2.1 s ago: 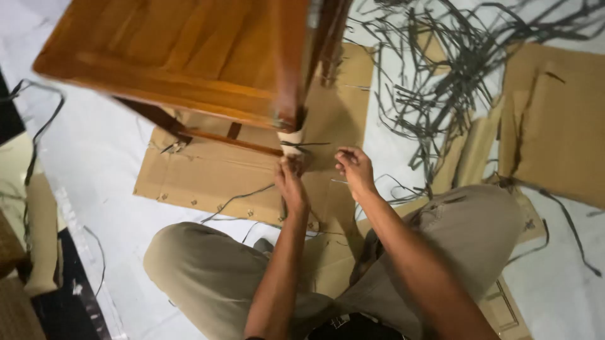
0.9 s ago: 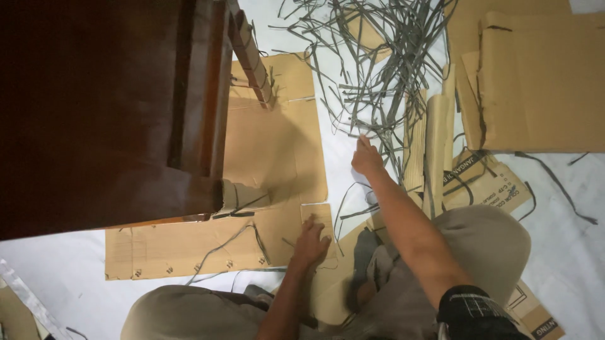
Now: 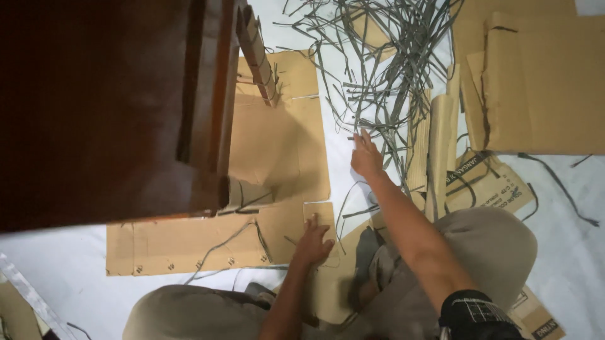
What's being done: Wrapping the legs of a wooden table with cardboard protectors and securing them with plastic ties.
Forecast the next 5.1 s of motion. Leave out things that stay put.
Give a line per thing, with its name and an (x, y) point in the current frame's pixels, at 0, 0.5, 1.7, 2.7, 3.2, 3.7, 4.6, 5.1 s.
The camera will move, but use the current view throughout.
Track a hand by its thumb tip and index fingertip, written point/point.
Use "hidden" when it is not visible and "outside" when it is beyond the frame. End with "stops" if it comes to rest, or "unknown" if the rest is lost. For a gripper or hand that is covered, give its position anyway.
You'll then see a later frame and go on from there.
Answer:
dark plastic tie strip: (357, 139) (358, 143) (294, 215) (242, 187) (229, 194) (217, 201) (236, 209) (240, 207)
left hand: (332, 242)/(328, 227) (334, 242)/(330, 226) (270, 215)/(276, 220) (208, 204)/(204, 195) (218, 185)/(219, 181) (204, 213)/(211, 212) (233, 217)/(232, 217) (237, 217)/(235, 218)
right hand: (356, 151)/(356, 135) (358, 145)/(358, 143) (313, 218)/(309, 212) (266, 166)/(273, 169) (239, 174)/(234, 167) (252, 169)/(254, 166) (239, 208)/(243, 205) (246, 207)/(251, 198)

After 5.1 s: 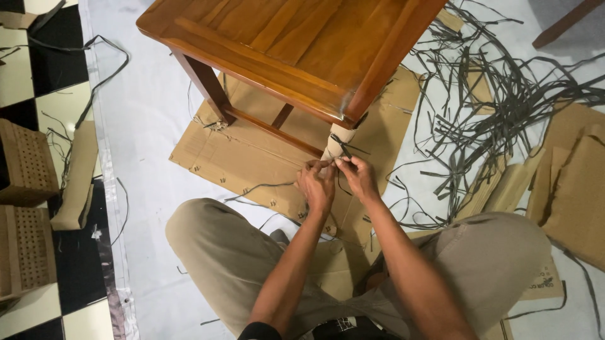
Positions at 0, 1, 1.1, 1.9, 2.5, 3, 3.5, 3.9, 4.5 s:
left hand: (334, 164)/(330, 165) (332, 172)/(341, 175) (327, 171)/(337, 173) (331, 168)/(331, 171) (331, 169)/(331, 171) (331, 159)/(333, 163) (329, 161)/(331, 160) (336, 166)/(334, 163) (328, 164)/(328, 168)
right hand: (335, 163)/(340, 161) (334, 165)/(336, 164) (335, 165)/(337, 165) (338, 169)/(343, 165) (344, 175)/(342, 170) (340, 168)/(341, 164) (340, 165)/(337, 159) (343, 167)/(341, 161) (352, 159)/(352, 154)

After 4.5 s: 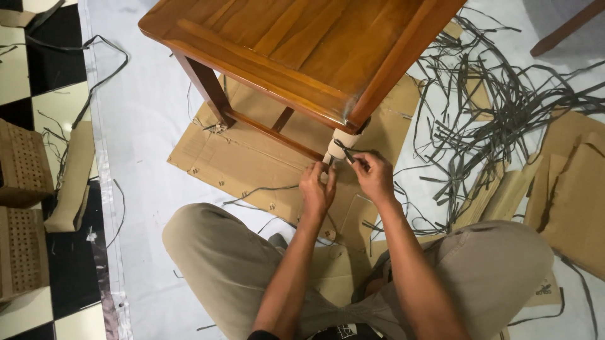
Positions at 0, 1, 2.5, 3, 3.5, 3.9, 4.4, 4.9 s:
left hand: (330, 167)/(329, 171) (331, 167)/(331, 165) (330, 165)/(335, 161) (332, 161)/(333, 161) (332, 162)/(334, 160) (332, 160)/(334, 158) (332, 162)/(330, 159) (333, 164)/(331, 163)
right hand: (353, 162)/(354, 158) (357, 157)/(358, 156) (339, 167)/(337, 162) (337, 164)/(341, 161) (338, 163)/(340, 162) (336, 166)/(335, 159) stops

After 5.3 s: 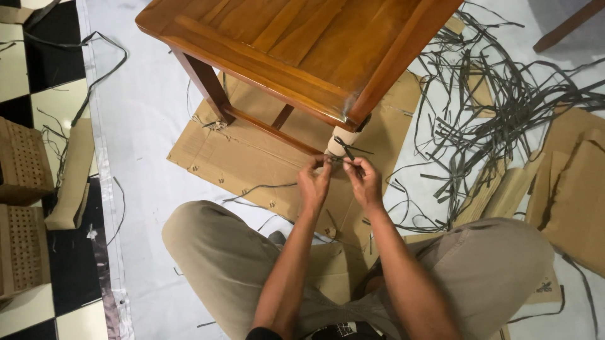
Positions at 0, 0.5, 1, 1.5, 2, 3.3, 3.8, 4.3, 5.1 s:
dark plastic tie strip: (336, 159) (342, 157) (344, 157) (343, 157) (363, 156) stops
dark plastic tie strip: hidden hidden hidden hidden (400, 192) (410, 194) (392, 201) (366, 199) (350, 152)
left hand: (328, 163)/(329, 159) (329, 158)/(331, 156) (332, 159)/(332, 157) (327, 165)/(328, 159) (345, 201)/(344, 200) (365, 210)/(364, 207) (368, 203)/(369, 200) (365, 199)/(365, 202) (328, 144)/(329, 136)
right hand: (345, 166)/(346, 164) (358, 162)/(360, 159) (368, 155)/(373, 151) (398, 157)/(399, 156) (396, 200)/(397, 199) (405, 200)/(408, 194) (397, 201)/(396, 200) (370, 205)/(372, 199) (375, 153)/(373, 152)

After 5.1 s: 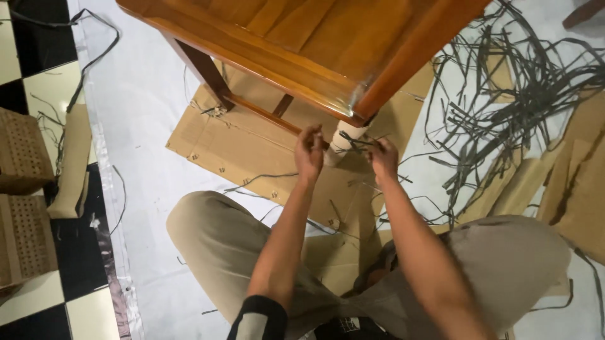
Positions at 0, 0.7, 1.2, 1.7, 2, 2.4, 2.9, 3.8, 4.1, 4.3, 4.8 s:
dark plastic tie strip: (344, 144) (330, 146) (336, 162) (342, 166) (344, 165) (343, 170) (343, 168) (335, 166) stops
left hand: (320, 135)/(320, 127) (324, 146)/(325, 145) (333, 167)/(333, 170) (343, 165)/(342, 167) (344, 164)/(344, 167) (344, 166)/(343, 169) (343, 170)/(342, 173) (336, 172)/(336, 169) (333, 173)/(334, 171) (335, 172)/(335, 170) (336, 168)/(334, 169)
right hand: (371, 143)/(369, 142) (359, 149)/(358, 148) (350, 165)/(352, 163) (347, 171)/(349, 166) (347, 171)/(347, 168) (342, 177)/(343, 173) (352, 169)/(353, 168) (335, 171)/(335, 167) (338, 170)/(339, 165) stops

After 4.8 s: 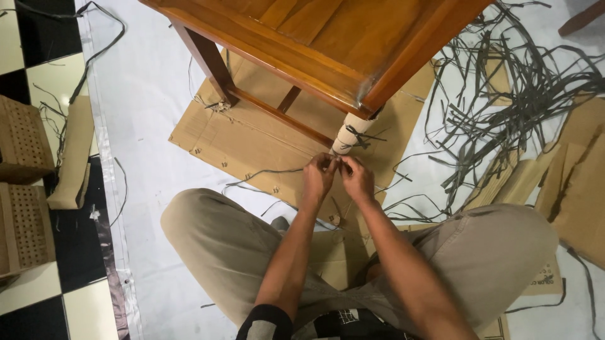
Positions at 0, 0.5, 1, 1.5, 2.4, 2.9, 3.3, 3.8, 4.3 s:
left hand: (337, 160)/(334, 161) (316, 147)/(330, 152) (336, 158)/(336, 158) (337, 158)/(336, 158) (335, 163)/(333, 161) (326, 157)/(325, 159) (329, 158)/(330, 155) (334, 164)/(336, 161) (334, 164)/(334, 161)
right hand: (341, 165)/(340, 158) (341, 161)/(341, 159) (341, 161)/(344, 159) (342, 163)/(338, 158) (346, 162)/(346, 156) (349, 158)/(352, 154) (349, 157)/(352, 154) (344, 157)/(345, 155) (343, 163)/(337, 155)

